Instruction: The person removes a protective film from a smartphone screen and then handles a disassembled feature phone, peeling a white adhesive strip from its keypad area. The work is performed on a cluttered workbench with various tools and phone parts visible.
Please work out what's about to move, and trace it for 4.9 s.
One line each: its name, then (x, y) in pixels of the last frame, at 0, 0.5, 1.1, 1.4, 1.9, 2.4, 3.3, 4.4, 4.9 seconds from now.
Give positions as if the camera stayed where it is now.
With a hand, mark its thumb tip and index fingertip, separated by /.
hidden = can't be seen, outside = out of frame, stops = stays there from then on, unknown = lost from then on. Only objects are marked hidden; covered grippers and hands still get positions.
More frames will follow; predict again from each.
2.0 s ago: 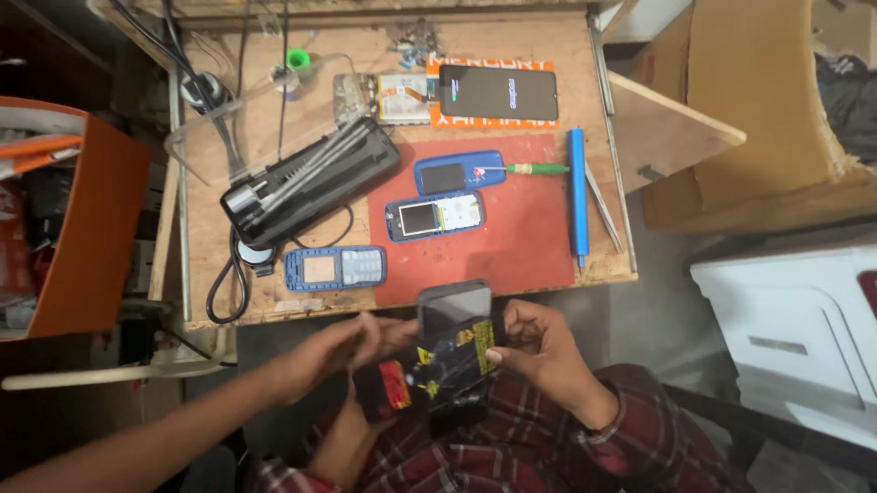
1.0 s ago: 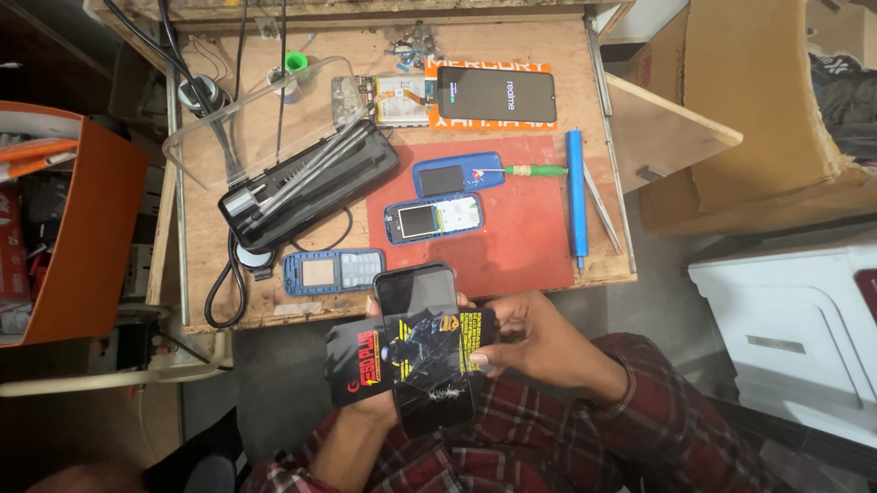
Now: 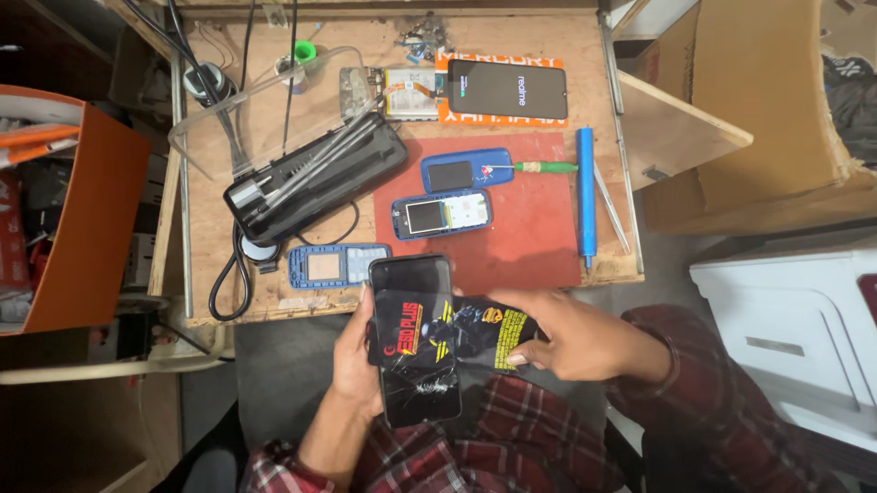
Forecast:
black smartphone with cracked screen: (415, 340) (411, 342) (402, 338) (403, 338) (406, 338) (403, 341) (400, 335) (394, 337) (383, 334)
left hand: (363, 293)/(425, 288) (356, 292)/(416, 280) (341, 297)/(397, 271) (338, 302)/(387, 272) (340, 303)/(383, 272) (346, 288)/(415, 270) (337, 287)/(403, 266) (328, 300)/(374, 268) (305, 314)/(337, 273)
right hand: (519, 359)/(476, 303) (480, 366)/(448, 287) (477, 376)/(460, 290) (475, 376)/(460, 290) (477, 372)/(465, 288) (483, 384)/(456, 307) (475, 372)/(454, 299) (467, 375)/(445, 299) (467, 370)/(455, 292)

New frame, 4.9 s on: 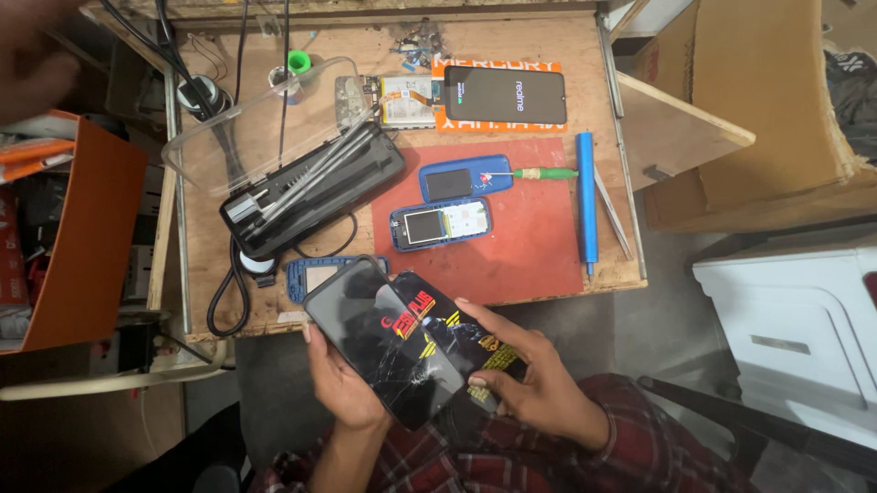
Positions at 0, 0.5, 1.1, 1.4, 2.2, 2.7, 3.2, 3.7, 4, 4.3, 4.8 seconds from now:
black smartphone with cracked screen: (385, 344) (373, 347) (367, 335) (393, 337) (374, 339) (364, 339) (377, 341) (399, 351) (396, 350) (378, 342) (358, 343)
screen protector with black printed backing: (445, 340) (452, 333) (446, 333) (442, 342) (433, 343) (431, 341) (431, 347) (433, 367) (431, 364) (425, 354) (418, 352)
left hand: (306, 326)/(337, 283) (299, 346)/(324, 293) (291, 311)/(341, 264) (309, 303)/(361, 268) (300, 313)/(346, 271) (291, 323)/(331, 275) (298, 311)/(346, 272) (307, 316)/(340, 286) (305, 323)/(326, 292) (292, 318)/(327, 284) (278, 338)/(323, 285)
right hand: (470, 380)/(457, 301) (467, 376)/(468, 297) (459, 384)/(463, 297) (464, 391)/(453, 289) (452, 401)/(446, 296) (445, 396)/(438, 298) (452, 404)/(433, 299) (459, 416)/(433, 312) (462, 419)/(434, 313) (450, 417)/(433, 310) (436, 414)/(433, 302)

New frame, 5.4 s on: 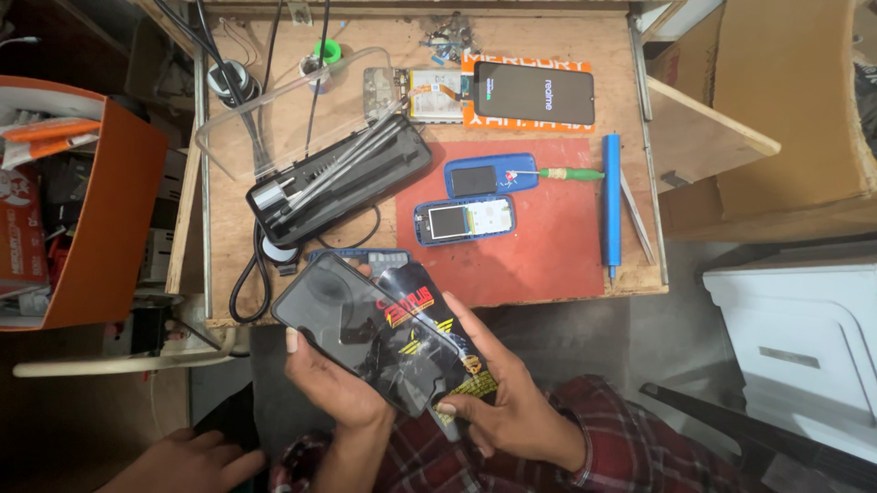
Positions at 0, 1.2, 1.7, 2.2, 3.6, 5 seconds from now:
black smartphone with cracked screen: (359, 334) (207, 382) hidden hidden hidden hidden
screen protector with black printed backing: (433, 342) (655, 105) (765, 119) (809, 87) (758, 163) (640, 89)
left hand: (289, 334)/(325, 274) outside/(61, 276) (80, 288)/(117, 301) (26, 397)/outside outside (158, 9)/outside
right hand: (439, 409)/(446, 295) (648, 204)/(712, 136) (736, 155)/(813, 88) (777, 120)/(869, 79) (740, 195)/(748, 195) (661, 102)/(672, 75)

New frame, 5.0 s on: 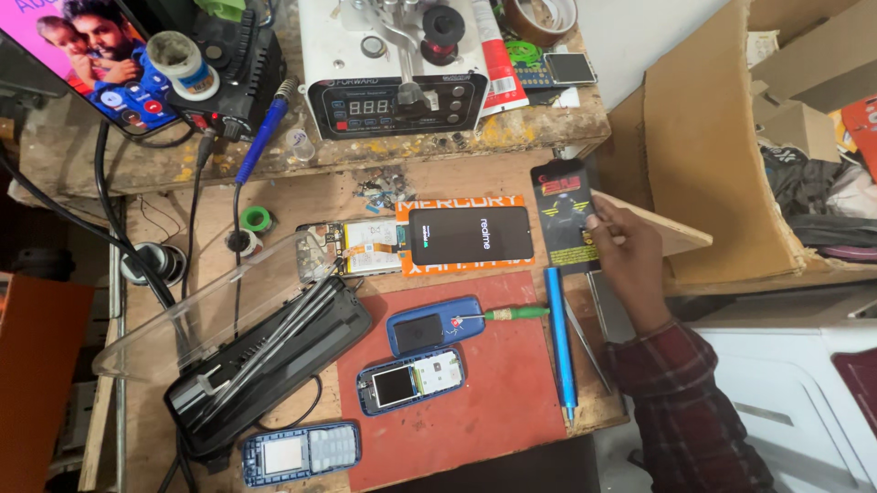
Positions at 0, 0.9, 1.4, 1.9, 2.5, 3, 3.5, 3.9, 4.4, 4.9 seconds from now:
screen protector with black printed backing: (567, 214) (527, 211) stops
green-handled screwdriver: (510, 314) (489, 313) (499, 284) (472, 292) (469, 296) stops
left hand: (42, 229)/(29, 197) (249, 485)/(252, 443) (256, 484)/(257, 446) (316, 475)/(301, 425) (234, 408)/(217, 370) (268, 345)/(263, 331) (249, 371)/(244, 373) (267, 365)/(261, 357) (208, 381)/(159, 342) (251, 413)/(141, 305)
right hand: (589, 225)/(595, 197) (482, 323)/(474, 302) (498, 293)/(487, 277) (454, 326)/(447, 300) (424, 344)/(406, 306) (416, 390)/(396, 354) (430, 390)/(416, 362) (430, 404)/(412, 374) (414, 366)/(398, 333) (391, 365)/(371, 334)

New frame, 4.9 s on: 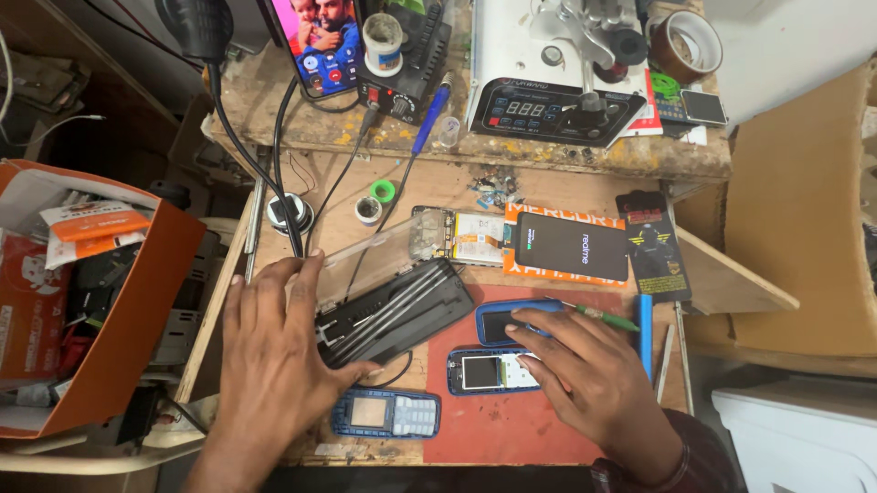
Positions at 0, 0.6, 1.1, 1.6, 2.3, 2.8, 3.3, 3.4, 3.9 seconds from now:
black tool case with clear lid: (384, 319) (384, 324) (387, 323) (376, 323) (560, 282) (489, 294) (481, 297) (469, 301) (387, 303)
thin black probe cable: (410, 360) (410, 360) (410, 360) (410, 360) (410, 360) (373, 320) (364, 302) (334, 276) (230, 248)
left hand: (373, 374)/(311, 253) (376, 377)/(327, 277) (369, 376)/(344, 313) (361, 396)/(373, 353) (345, 320)/(322, 300) (353, 318)/(349, 312) (345, 319)/(349, 296) (326, 298)/(328, 281) (215, 252)/(205, 220)
right hand: (525, 362)/(516, 328) (517, 359)/(507, 328) (463, 345)/(456, 247) (447, 344)/(391, 281) (597, 337)/(599, 271) (513, 350)/(522, 287) (498, 352)/(516, 290) (485, 358)/(506, 296) (388, 367)/(396, 295)

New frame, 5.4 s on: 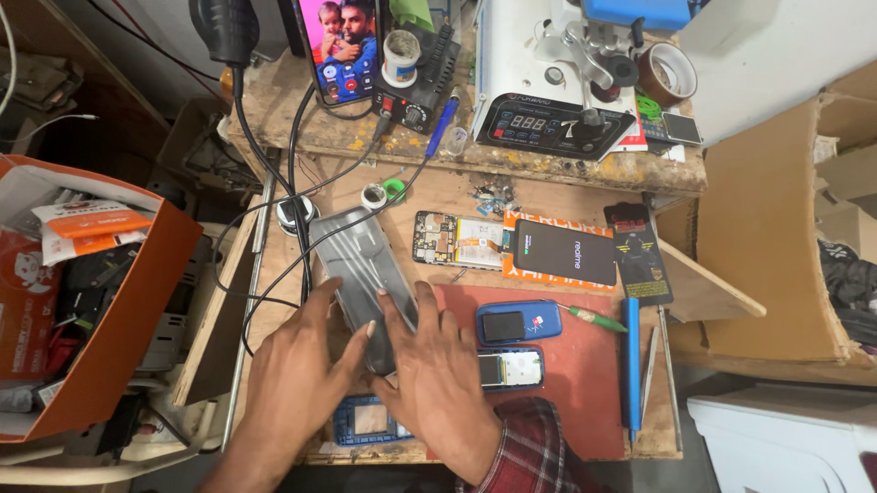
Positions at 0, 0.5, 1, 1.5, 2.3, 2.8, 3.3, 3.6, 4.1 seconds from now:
blue feature phone front cover with keypad: (381, 419) (381, 419) (381, 419) (381, 419) (381, 419) (381, 419) (381, 419) (402, 427) (404, 419)
left hand: (365, 330)/(333, 277) (359, 311)/(336, 259) (352, 365)/(315, 290) (418, 379)/(410, 332) (472, 414)/(473, 361) (464, 416)/(467, 351) (390, 434)/(385, 385) (383, 463)/(379, 398) (401, 446)/(370, 400)
right hand: (375, 386)/(386, 290) (373, 371)/(375, 297) (457, 381)/(463, 320) (620, 347)/(626, 310) (523, 423)/(534, 366) (471, 452)/(477, 406) (578, 416)/(591, 420) (548, 438)/(551, 427) (551, 421)/(555, 402)

